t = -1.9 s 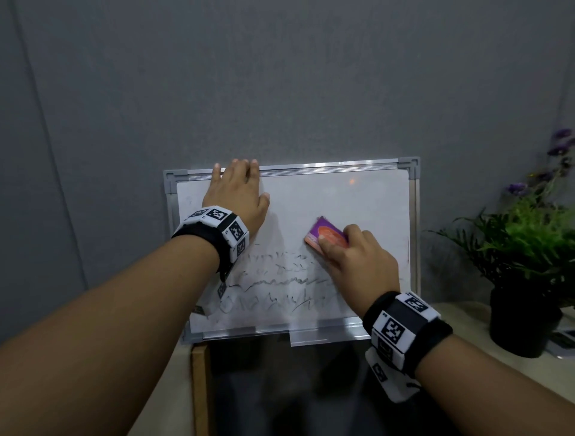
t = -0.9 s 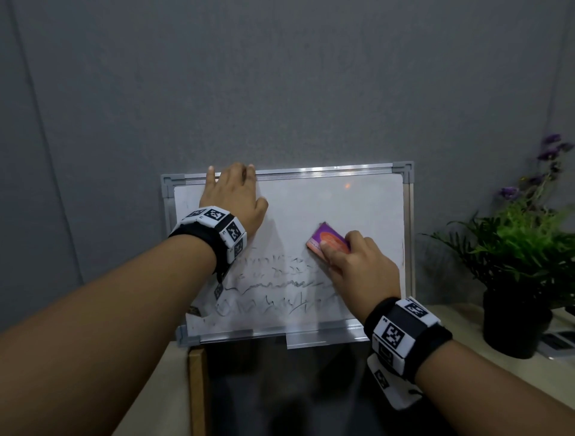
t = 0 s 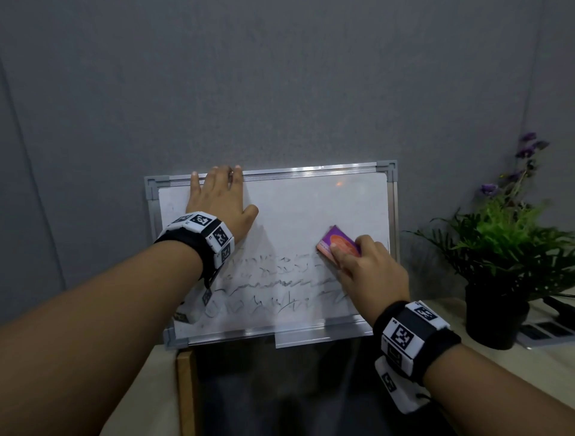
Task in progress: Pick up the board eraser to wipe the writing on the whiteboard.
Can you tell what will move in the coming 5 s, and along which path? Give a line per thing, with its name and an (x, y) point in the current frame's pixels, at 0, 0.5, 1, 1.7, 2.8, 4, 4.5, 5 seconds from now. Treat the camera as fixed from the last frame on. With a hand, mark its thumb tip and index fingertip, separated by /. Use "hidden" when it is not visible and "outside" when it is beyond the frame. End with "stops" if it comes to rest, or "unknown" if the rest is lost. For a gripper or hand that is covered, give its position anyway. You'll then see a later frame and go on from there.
purple and orange board eraser: (341, 247) (333, 252) (343, 254) (363, 263) (382, 261) (380, 297) (377, 296) (380, 302)
right hand: (337, 275)/(337, 257) (327, 280)/(330, 263) (341, 285)/(341, 265) (348, 279)/(359, 276) (404, 294)/(388, 284) (396, 307)/(389, 309) (395, 306)/(380, 305) (399, 307)/(389, 310)

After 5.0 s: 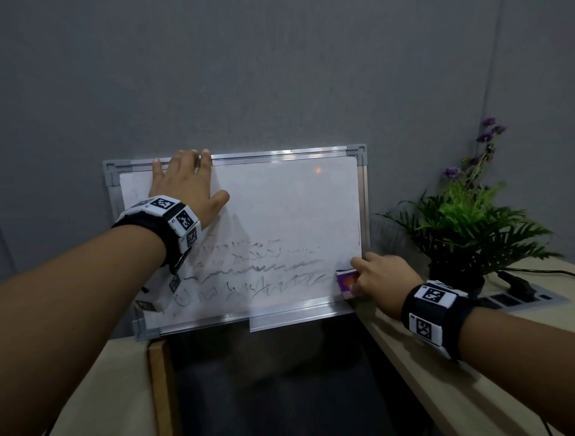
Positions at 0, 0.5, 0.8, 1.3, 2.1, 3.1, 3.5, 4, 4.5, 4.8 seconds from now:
purple and orange board eraser: (350, 282) (352, 279) (353, 260) (358, 264) (351, 265) (337, 266) (338, 259) (335, 250) (329, 256) (322, 278)
right hand: (367, 287)/(358, 290) (368, 284)/(359, 285) (365, 277)/(352, 273) (365, 280)/(360, 275) (361, 277)/(353, 276) (351, 276)/(338, 277) (354, 272)/(338, 273) (350, 266)/(335, 264) (346, 270)/(331, 269) (341, 289)/(324, 285)

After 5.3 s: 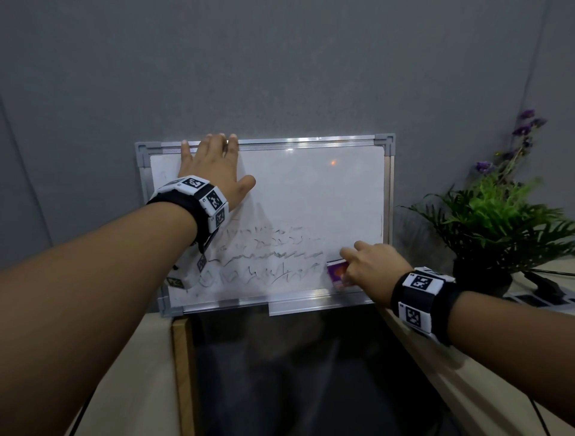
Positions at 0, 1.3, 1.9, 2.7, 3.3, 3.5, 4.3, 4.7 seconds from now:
purple and orange board eraser: (341, 272) (323, 236) (307, 245) (308, 229) (298, 236) (305, 242) (275, 235) (270, 227)
left hand: (248, 174)/(232, 135) (249, 174)/(233, 135) (249, 174)/(233, 135) (249, 174)/(233, 132) (288, 234)/(286, 187) (261, 239)/(256, 194) (215, 222)/(192, 180) (213, 222)/(192, 180)
right hand: (359, 280)/(346, 278) (317, 262)/(332, 259) (303, 266)/(309, 261) (302, 255)/(311, 249) (299, 270)/(301, 263) (292, 259)/(313, 265) (267, 259)/(283, 259) (264, 257)/(278, 253)

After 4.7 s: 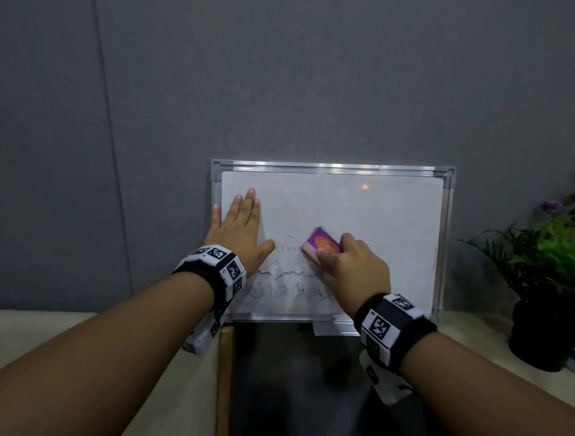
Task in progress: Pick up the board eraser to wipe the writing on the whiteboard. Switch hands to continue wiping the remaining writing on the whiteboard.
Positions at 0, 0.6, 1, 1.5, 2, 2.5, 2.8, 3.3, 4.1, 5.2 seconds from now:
purple and orange board eraser: (325, 247) (306, 260) (300, 246) (295, 250) (305, 266) (282, 246) (281, 245) (276, 239) (289, 279) (280, 277)
left hand: (272, 237)/(257, 196) (269, 238)/(256, 196) (269, 239)/(257, 197) (278, 252)/(261, 197) (299, 279)/(305, 258) (272, 261)/(273, 229) (265, 264)/(272, 234) (260, 258)/(266, 229) (270, 298)/(278, 270) (261, 292)/(269, 266)
right hand: (317, 276)/(331, 273) (299, 286)/(314, 284) (302, 279)/(308, 271) (302, 288)/(303, 277) (313, 294)/(311, 285) (345, 354)/(340, 344) (356, 372)/(349, 366) (351, 377)/(341, 359) (351, 305)/(352, 279) (359, 300)/(364, 262)

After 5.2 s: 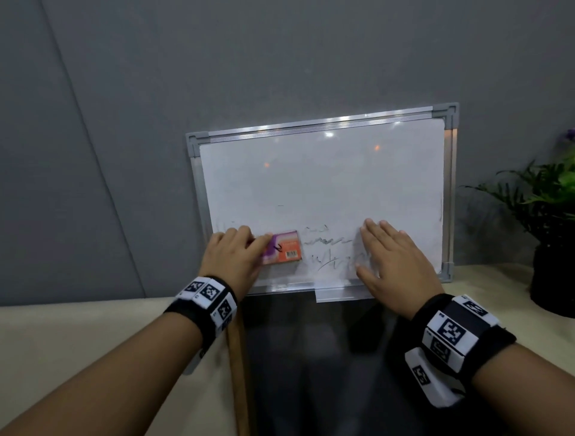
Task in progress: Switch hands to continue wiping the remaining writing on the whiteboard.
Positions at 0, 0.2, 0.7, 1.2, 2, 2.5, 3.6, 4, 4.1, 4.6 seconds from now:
purple and orange board eraser: (277, 249) (265, 227) (263, 256) (275, 257) (306, 240) (329, 252) (362, 243) (378, 226) (367, 238) (369, 254)
left hand: (259, 266)/(264, 239) (250, 247)/(252, 217) (250, 274)/(253, 248) (263, 272)/(263, 248) (285, 255)/(295, 227) (299, 270)/(320, 240) (340, 250)/(351, 225) (311, 210)/(293, 159) (301, 203)/(282, 154) (303, 199)/(283, 154)
right hand: (358, 263)/(363, 224) (356, 262)/(364, 223) (359, 263)/(364, 224) (359, 262)/(365, 224) (363, 262)/(363, 226) (368, 256)/(366, 220) (373, 259)/(365, 236) (393, 253)/(381, 223) (387, 259)/(369, 236) (387, 271)/(366, 254)

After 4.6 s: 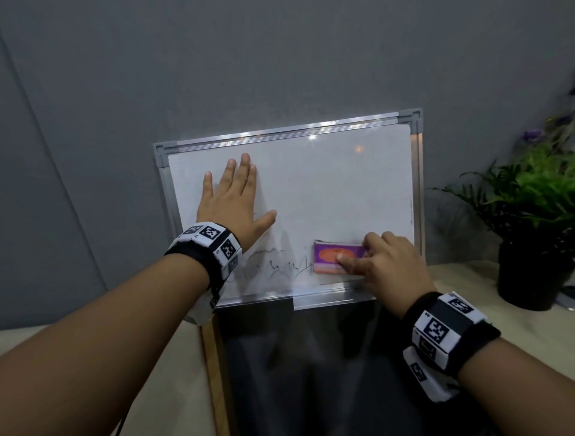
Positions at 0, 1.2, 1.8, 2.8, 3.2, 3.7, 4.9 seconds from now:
purple and orange board eraser: (342, 258) (366, 249) (344, 254) (341, 259) (326, 263) (321, 263) (313, 269)
left hand: (273, 206)/(251, 162) (276, 206)/(253, 162) (275, 205)/(252, 161) (275, 205)/(252, 162) (275, 206)/(252, 162) (241, 226)/(219, 181) (231, 232)/(209, 188)
right hand: (360, 274)/(339, 258) (393, 251)/(359, 248) (362, 253)/(343, 255) (364, 262)/(348, 266) (349, 266)/(331, 270) (347, 268)/(324, 273) (341, 271)/(327, 277)

